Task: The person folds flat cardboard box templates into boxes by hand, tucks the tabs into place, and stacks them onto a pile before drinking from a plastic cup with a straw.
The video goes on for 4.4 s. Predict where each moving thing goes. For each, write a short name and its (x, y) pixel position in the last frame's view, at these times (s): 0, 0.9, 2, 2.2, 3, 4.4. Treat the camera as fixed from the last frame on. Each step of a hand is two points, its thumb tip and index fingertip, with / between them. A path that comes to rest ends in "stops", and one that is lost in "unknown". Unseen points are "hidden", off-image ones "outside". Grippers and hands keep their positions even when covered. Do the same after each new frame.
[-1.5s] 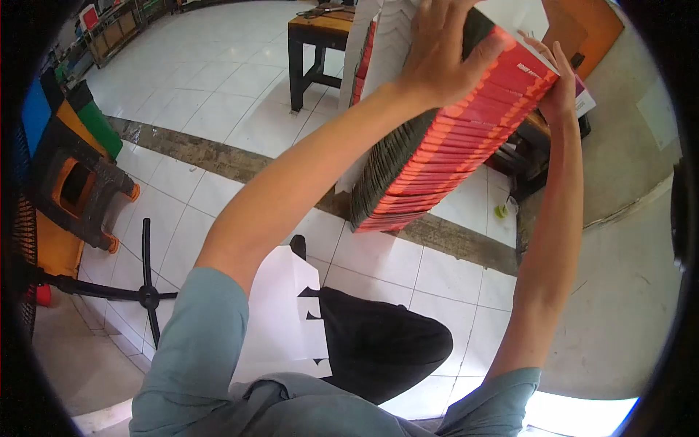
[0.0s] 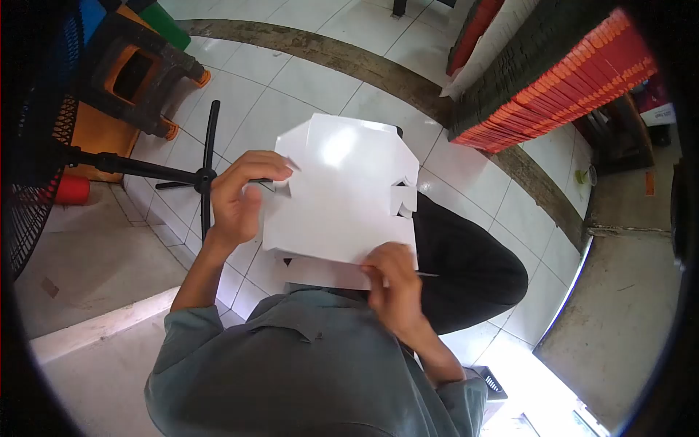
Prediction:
red and green cardboard box: (344, 191) (485, 292) (492, 231) (510, 206) (468, 212) (501, 244)
left hand: (270, 197)/(285, 174) (448, 283)/(476, 260) (500, 262)/(509, 251) (485, 275)/(496, 261) (471, 209)/(479, 224) (465, 246)/(490, 217)
right hand: (367, 274)/(366, 269) (477, 315)/(499, 302) (482, 289)/(505, 277) (480, 286)/(512, 269) (439, 289)/(494, 263) (541, 241)/(539, 200)

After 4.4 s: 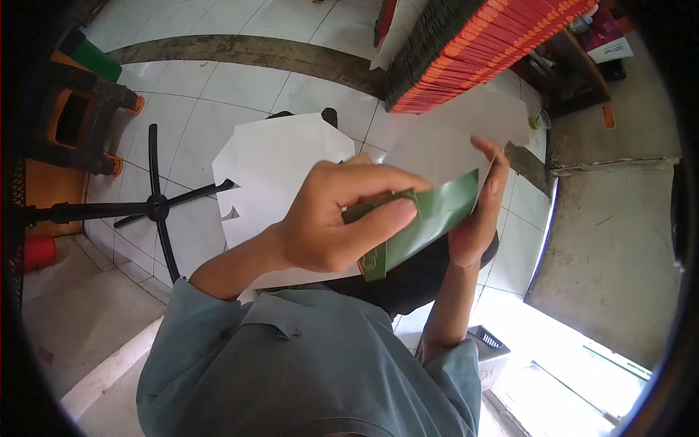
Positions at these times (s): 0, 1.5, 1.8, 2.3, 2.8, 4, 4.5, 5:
red and green cardboard box: (273, 180) (273, 180) (273, 180) (273, 180) (273, 180) (265, 193) (326, 218) (435, 291)

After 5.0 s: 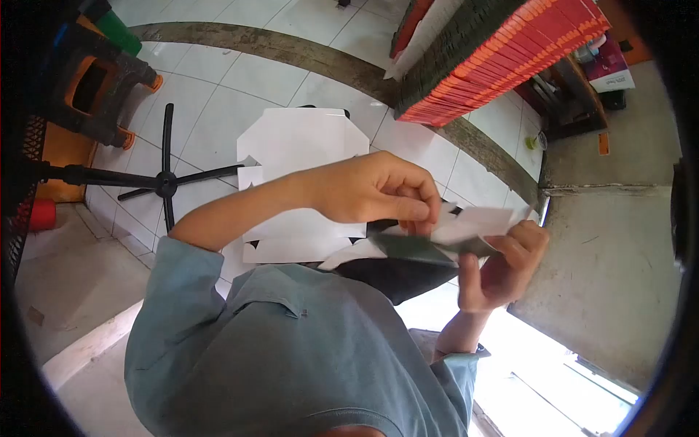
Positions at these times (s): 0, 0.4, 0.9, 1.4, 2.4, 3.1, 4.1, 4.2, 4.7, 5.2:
red and green cardboard box: (437, 240) (450, 216) (462, 217) (466, 183) (442, 178) (408, 128) (495, 122) (549, 128) hidden hidden
left hand: (414, 226)/(423, 219) (424, 213)/(431, 201) (453, 208)/(459, 186) (486, 177)/(495, 168) (392, 263)/(408, 251) (438, 183)/(454, 187) (478, 190)/(517, 147) (475, 211)/(509, 113) unknown
right hand: (466, 256)/(493, 247) (489, 245)/(515, 234) (469, 223)/(484, 191) (456, 237)/(484, 227) (492, 221)/(577, 200) (431, 233)/(455, 188) (520, 196)/(488, 168) (577, 211)/(544, 181) unknown

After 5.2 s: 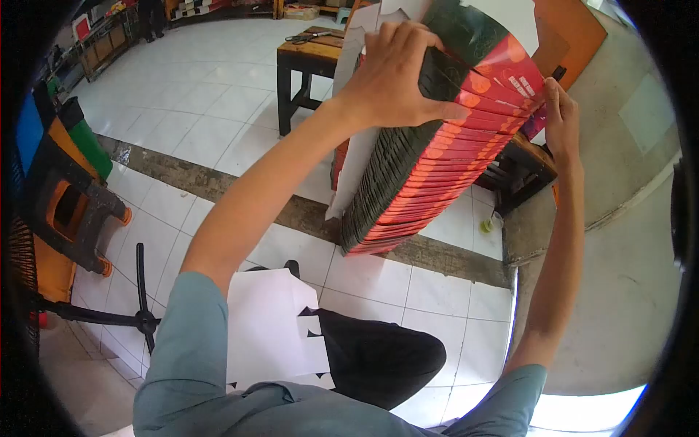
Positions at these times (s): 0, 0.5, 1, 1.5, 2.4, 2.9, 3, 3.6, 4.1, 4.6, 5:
red and green cardboard box: (491, 49) (488, 49) (489, 99) hidden hidden hidden hidden hidden hidden hidden hidden
red and green cardboard box: (273, 328) (273, 328) (261, 333) (255, 343) (337, 407) (347, 402) (353, 389) (336, 389) (346, 380) (313, 385) (310, 361)
left hand: (460, 120)/(439, 46) (465, 116)/(451, 57) (327, 207)/(311, 162) (215, 338)/(215, 329) (318, 401)/(336, 378) (343, 389)/(358, 357) (346, 377)/(357, 347) (354, 395)/(366, 375) (338, 417)/(350, 411) (350, 399)/(367, 388) (351, 405)/(357, 387)
right hand: (545, 79)/(536, 87) (468, 53)/(478, 49) (285, 365)/(276, 347) (281, 395)/(275, 389) (337, 427)/(361, 414) (357, 399)/(361, 379) (348, 400)/(358, 385) (360, 410)/(369, 401) (398, 421)/(490, 375) outside/(376, 421) (357, 419)/(376, 378)

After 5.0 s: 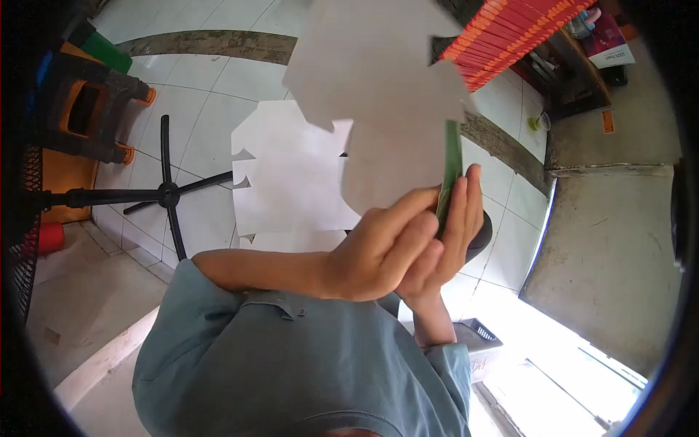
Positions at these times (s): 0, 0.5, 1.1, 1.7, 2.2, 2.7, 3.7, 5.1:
red and green cardboard box: (393, 120) (481, 158) (495, 145) hidden hidden hidden hidden hidden
red and green cardboard box: (286, 180) (286, 180) (286, 180) (286, 180) (286, 180) (286, 180) (306, 157) (539, 251)
left hand: (429, 221)/(435, 198) (416, 185)/(434, 114) (458, 193)/(493, 106) unknown
right hand: (439, 241)/(465, 181) (501, 201)/(511, 155) (538, 193)/(519, 161) unknown

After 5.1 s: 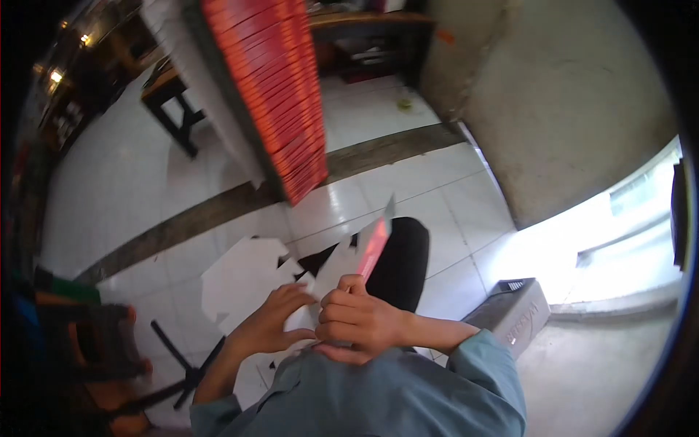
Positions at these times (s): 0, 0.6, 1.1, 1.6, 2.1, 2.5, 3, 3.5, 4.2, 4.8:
red and green cardboard box: (349, 268) (374, 276) (346, 260) (310, 267) (301, 278) (293, 279) (281, 259) (343, 259) (319, 207) hidden
left hand: (310, 318)/(316, 295) (334, 286)/(328, 250) (309, 250)/(319, 236) (314, 273)/(317, 247) (301, 311)/(312, 297) (288, 279)/(308, 264) (289, 281)/(292, 254) (288, 285)/(292, 275) (216, 276)/(226, 203) outside
right hand: (322, 343)/(320, 334) (363, 298)/(349, 272) (334, 323)/(330, 304) (345, 300)/(352, 278) (354, 317)/(383, 241) (328, 351)/(328, 302) (312, 302)/(314, 266) (356, 222)/(350, 186) (447, 209)/(370, 209) outside

